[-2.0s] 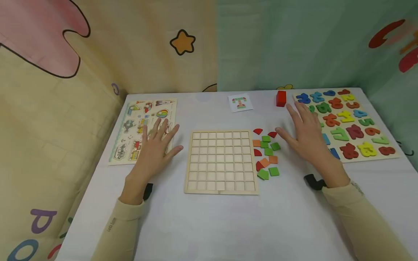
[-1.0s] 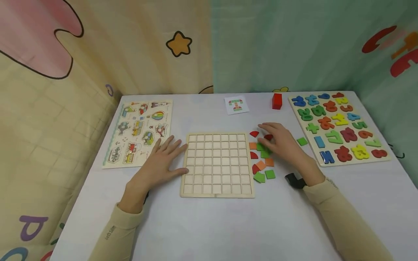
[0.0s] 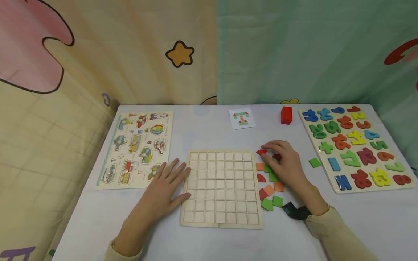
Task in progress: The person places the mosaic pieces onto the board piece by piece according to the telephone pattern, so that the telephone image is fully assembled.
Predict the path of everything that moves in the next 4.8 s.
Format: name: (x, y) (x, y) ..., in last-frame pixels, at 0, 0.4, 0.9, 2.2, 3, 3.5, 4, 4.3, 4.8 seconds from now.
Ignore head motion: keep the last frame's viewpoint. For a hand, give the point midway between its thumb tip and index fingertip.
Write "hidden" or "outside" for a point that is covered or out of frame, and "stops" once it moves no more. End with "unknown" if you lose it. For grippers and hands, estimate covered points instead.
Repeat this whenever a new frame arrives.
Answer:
red quarter-circle tile: (261, 152) (263, 152) (265, 150) (262, 150) (217, 161) (202, 165) stops
right hand: (262, 152) (263, 153) (268, 149) (265, 146) (215, 156) (201, 160) (202, 162) (228, 158) (274, 149)

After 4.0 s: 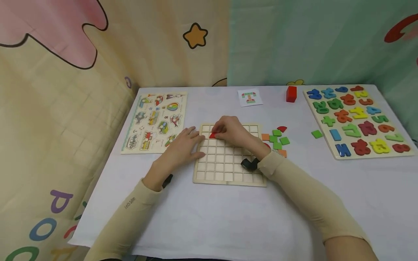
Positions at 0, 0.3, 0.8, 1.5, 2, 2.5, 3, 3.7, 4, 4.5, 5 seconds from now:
green square tile: (277, 133) (277, 133) (277, 133) (277, 133) (275, 130) (246, 129) (216, 135) (212, 143) stops
right hand: (212, 133) (235, 129) (278, 122) (276, 134) (273, 131) (243, 131) (213, 137) (209, 144) (220, 132) (252, 122) (279, 125)

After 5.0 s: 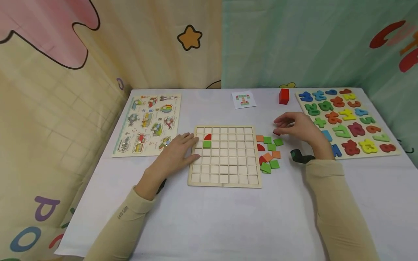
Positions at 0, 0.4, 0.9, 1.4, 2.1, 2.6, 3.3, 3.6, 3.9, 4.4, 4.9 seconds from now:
red quarter-circle tile: (277, 132) (278, 131) (270, 128) (243, 135) (243, 138) stops
green square tile: (267, 140) (267, 140) (267, 140) (267, 140) (267, 140) (267, 140) (268, 137) (250, 130) (226, 132) (216, 137) (220, 138)
right hand: (273, 126) (276, 131) (271, 125) (245, 132) (243, 135) (264, 131) (266, 134) (250, 128) (225, 129) (214, 134) (250, 129)

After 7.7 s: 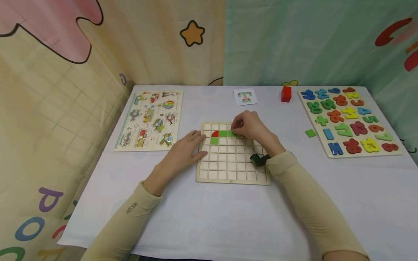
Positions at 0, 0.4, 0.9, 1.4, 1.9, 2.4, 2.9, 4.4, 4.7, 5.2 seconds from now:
green square tile: (273, 145) (273, 145) (273, 145) (273, 146) (272, 143) (253, 130) (241, 133) stops
orange square tile: (265, 136) (265, 136) (265, 136) (265, 136) (265, 136) (265, 136) hidden (269, 137) (263, 133) (235, 135)
right hand: (231, 131) (241, 130) (269, 134) (273, 145) (272, 142) (253, 127) (241, 129) (266, 135) (264, 130) (235, 133)

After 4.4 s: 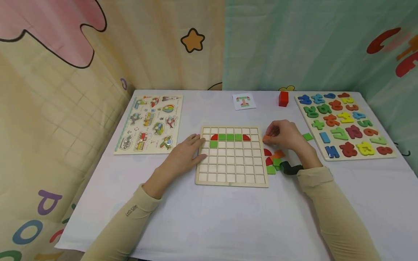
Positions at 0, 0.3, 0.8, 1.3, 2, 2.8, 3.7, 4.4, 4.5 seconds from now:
orange square tile: (267, 139) (261, 135) (234, 137) (230, 144) stops
red quarter-circle tile: (267, 152) (267, 152) (267, 152) (267, 152) (267, 152) (267, 151) (248, 155) (239, 160) (239, 160)
right hand: (265, 138) (262, 132) (234, 136) (230, 143) (249, 138) (264, 151) (245, 151) (237, 158) (239, 156)

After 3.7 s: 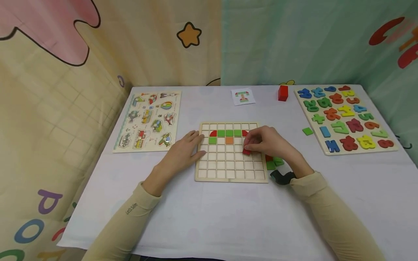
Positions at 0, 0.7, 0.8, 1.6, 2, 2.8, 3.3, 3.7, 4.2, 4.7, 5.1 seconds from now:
red quarter-circle tile: (247, 152) (238, 156) stops
green square tile: (278, 159) hidden hidden hidden (276, 156) (254, 152) (229, 157) (224, 164) (221, 165) stops
right hand: (245, 148) (236, 155) (238, 153) (271, 154) (275, 158) (253, 150) (227, 155) (222, 163) (220, 163) (231, 159) (252, 150)

